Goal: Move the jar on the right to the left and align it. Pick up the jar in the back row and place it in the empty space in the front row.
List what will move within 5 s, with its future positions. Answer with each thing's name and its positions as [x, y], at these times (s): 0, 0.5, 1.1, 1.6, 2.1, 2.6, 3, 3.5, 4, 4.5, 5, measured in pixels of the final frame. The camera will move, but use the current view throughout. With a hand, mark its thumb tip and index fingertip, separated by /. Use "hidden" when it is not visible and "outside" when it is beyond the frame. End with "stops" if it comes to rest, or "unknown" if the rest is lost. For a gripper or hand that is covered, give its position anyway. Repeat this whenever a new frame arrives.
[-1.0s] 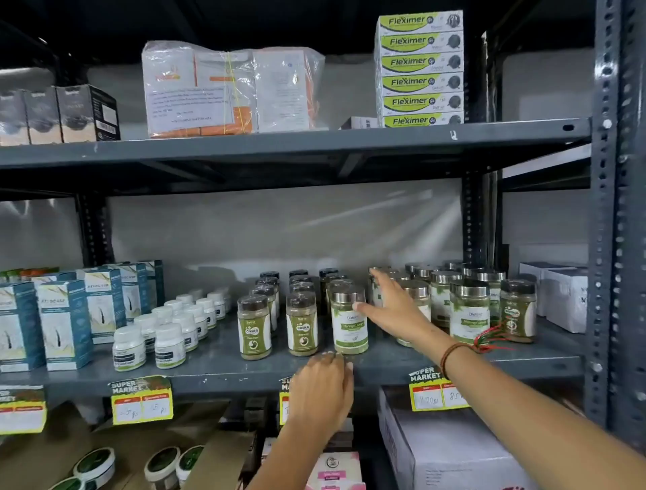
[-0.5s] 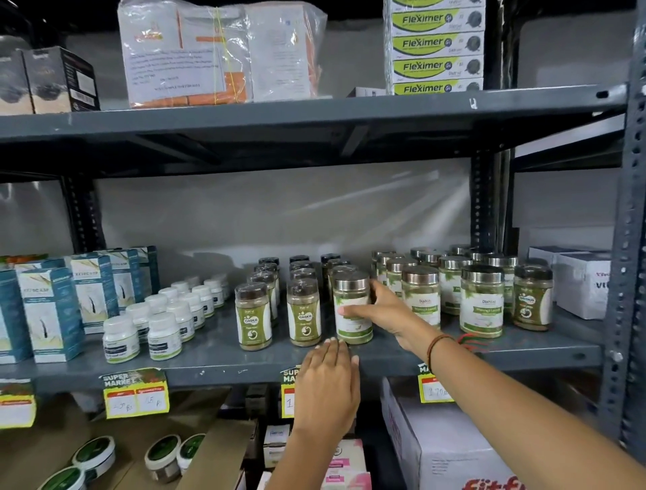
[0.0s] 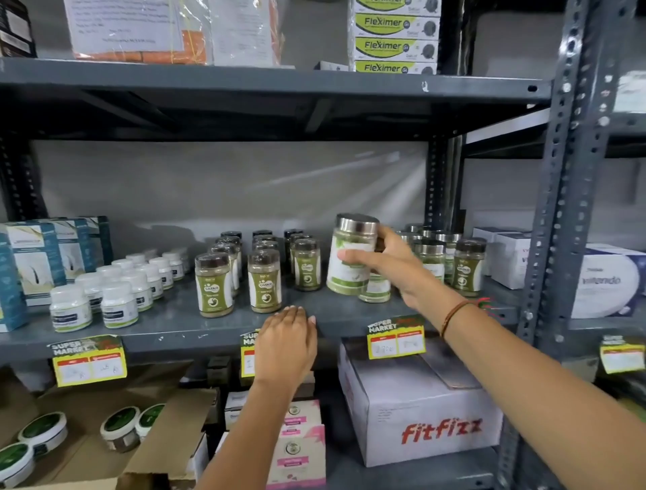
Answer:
silver-lidded jar with white and green label: [352, 255] [482, 271] [472, 279] [470, 278] [468, 272] stops
dark-lidded jar with olive label: [468, 267] hidden hidden hidden hidden hidden [484, 230] [427, 179] [322, 274] [312, 279] [312, 278]
right hand: [341, 258]/[352, 232] [463, 268]/[480, 252] [453, 277]/[477, 262] [451, 276]/[483, 254] [465, 223]/[468, 222] [465, 251]/[473, 250] [469, 228]/[485, 220] [416, 161]/[423, 150] [311, 255]/[312, 247] [298, 260]/[296, 252] [356, 232]/[364, 219]

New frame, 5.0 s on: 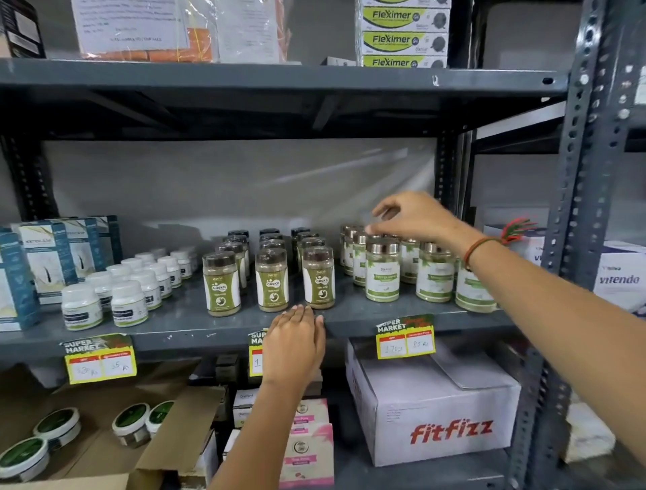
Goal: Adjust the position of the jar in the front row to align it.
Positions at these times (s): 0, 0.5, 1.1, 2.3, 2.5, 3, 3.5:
silver-lidded jar with white and green label: [476, 283] [482, 278] [484, 270] stops
right hand: [364, 230]/[373, 217] [460, 263]/[479, 246] [471, 258]/[478, 236] [430, 253]/[442, 235] [434, 253]/[441, 236] [416, 240]/[429, 224] [319, 296]/[336, 263]

